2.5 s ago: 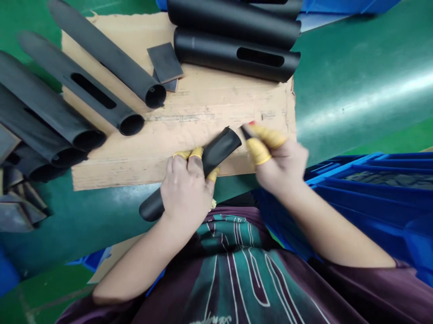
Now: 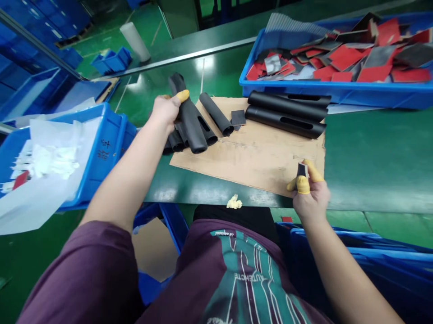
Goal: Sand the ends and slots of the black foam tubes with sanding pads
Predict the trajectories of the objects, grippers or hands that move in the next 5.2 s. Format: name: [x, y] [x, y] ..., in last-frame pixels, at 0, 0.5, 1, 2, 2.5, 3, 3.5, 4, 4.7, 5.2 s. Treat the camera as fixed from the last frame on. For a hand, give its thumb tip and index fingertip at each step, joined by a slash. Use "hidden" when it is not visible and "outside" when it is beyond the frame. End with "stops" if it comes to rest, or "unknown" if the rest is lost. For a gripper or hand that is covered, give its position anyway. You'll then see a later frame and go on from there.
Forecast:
black foam tube: [285, 122] [285, 122] [285, 122] [295, 123] [239, 158] [245, 181] [254, 179] [254, 178] [237, 169] [239, 168]
red and gray sanding pad: [302, 171] [301, 172] [305, 172] [314, 176] [306, 175] [316, 185] [333, 169] [320, 160] [318, 157] [287, 157]
left hand: [192, 92]/[182, 95] [191, 112]/[182, 109] unknown
right hand: [297, 175]/[299, 161] [296, 177]/[298, 162] [299, 179]/[300, 161] [314, 182]/[305, 166] [301, 182]/[292, 173] [276, 192]/[303, 160] [310, 164]/[311, 164] [320, 163]/[297, 153] [349, 148]/[303, 155] [276, 159]/[285, 154]

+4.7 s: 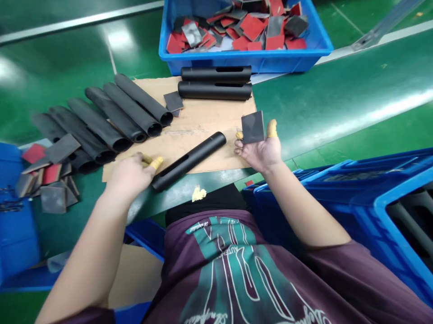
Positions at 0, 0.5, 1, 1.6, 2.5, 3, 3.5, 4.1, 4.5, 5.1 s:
red and gray sanding pad: [253, 128] [230, 135] [227, 133] [227, 127] [228, 114] [227, 119] [243, 107] [229, 142] [226, 141] [222, 139]
left hand: [165, 162]/[155, 164] [211, 158]/[205, 147] [210, 155]/[207, 146] [206, 150]/[208, 147] [206, 151]/[207, 147] [205, 151]/[207, 148] [205, 153]/[205, 148] [207, 153]/[205, 148] stops
right hand: [271, 113]/[241, 129] [222, 140]/[229, 133] [221, 137]/[218, 127] [222, 135]/[221, 128] [223, 133]/[223, 129] [221, 135]/[222, 129] [238, 119]/[241, 108] [227, 154]/[222, 126] unknown

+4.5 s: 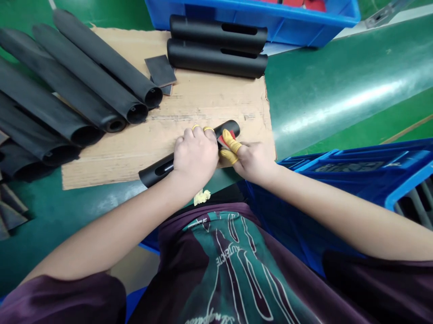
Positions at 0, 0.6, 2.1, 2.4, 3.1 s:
black foam tube: [190, 153] [191, 151] [196, 161] [205, 161] [206, 160]
red and gray sanding pad: [233, 131] [228, 129] [224, 127] [226, 124] [197, 167]
left hand: [209, 146]/[205, 139] [213, 147]/[206, 137] [182, 197]/[191, 184] [190, 198]/[192, 185] [188, 200]/[193, 186]

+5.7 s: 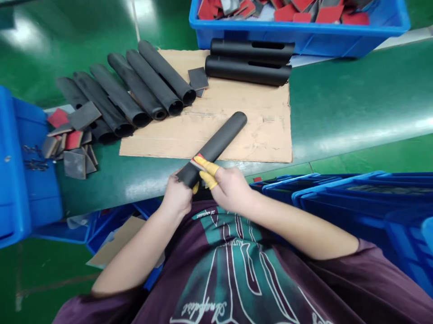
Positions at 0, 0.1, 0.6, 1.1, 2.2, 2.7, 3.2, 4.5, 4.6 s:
black foam tube: [214, 148] [209, 148] [208, 151] [208, 148] [208, 154] [208, 147] [203, 148] stops
red and gray sanding pad: [198, 161] [229, 118] [213, 142] [189, 172] [209, 146] [187, 175] [210, 128] [204, 137] [222, 111]
left hand: [203, 175]/[195, 171] [203, 176]/[192, 181] [185, 185]/[194, 180] [188, 184]/[195, 179] [193, 189]/[198, 185] [202, 179]/[194, 178] [203, 177]/[196, 177] [185, 184]/[187, 175] [185, 186]/[187, 175]
right hand: [206, 159]/[197, 152] [222, 135]/[215, 126] [211, 155]/[206, 144] [202, 166]/[193, 154] [211, 154]/[203, 145] [194, 175]/[183, 160] [208, 143]/[198, 133] [204, 150]/[198, 139] [220, 118]/[212, 111]

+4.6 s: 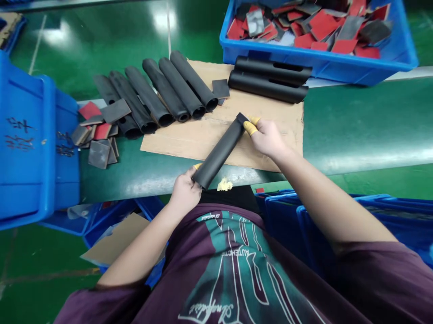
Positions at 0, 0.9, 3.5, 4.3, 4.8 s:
black foam tube: [219, 152] [219, 151] [220, 174] [192, 137] [229, 150]
red and gray sanding pad: [242, 120] [245, 116] [276, 133] [299, 135] [268, 135]
left hand: [200, 186]/[203, 175] [199, 174]/[194, 174] [181, 195]/[195, 183] [176, 168]/[167, 175] [207, 166]/[210, 158]
right hand: [240, 126]/[231, 119] [238, 131]/[233, 126] [267, 130]/[257, 139] [362, 116]/[275, 108] [267, 150]/[262, 126]

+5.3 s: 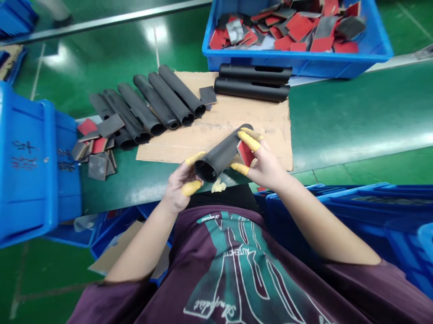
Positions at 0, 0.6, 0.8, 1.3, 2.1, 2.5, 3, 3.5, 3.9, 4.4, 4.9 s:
black foam tube: [223, 153] [232, 167] [218, 154] [215, 146] [211, 148] stops
red and gray sanding pad: [245, 153] [259, 152] [277, 150] [261, 146] [263, 145] [262, 143] [262, 154] [260, 142] [262, 154] [260, 143] [263, 155]
left hand: [207, 181]/[207, 157] [235, 181]/[244, 165] [233, 166]/[240, 152] [243, 152]/[234, 137] [243, 154]/[245, 147] [243, 151]/[247, 149] stops
right hand: [231, 167]/[234, 133] [249, 162]/[258, 130] [270, 145]/[273, 135] [252, 143]/[263, 133] [253, 140]/[260, 140] [253, 137]/[260, 139] [252, 137]/[258, 139] [251, 137]/[260, 139] stops

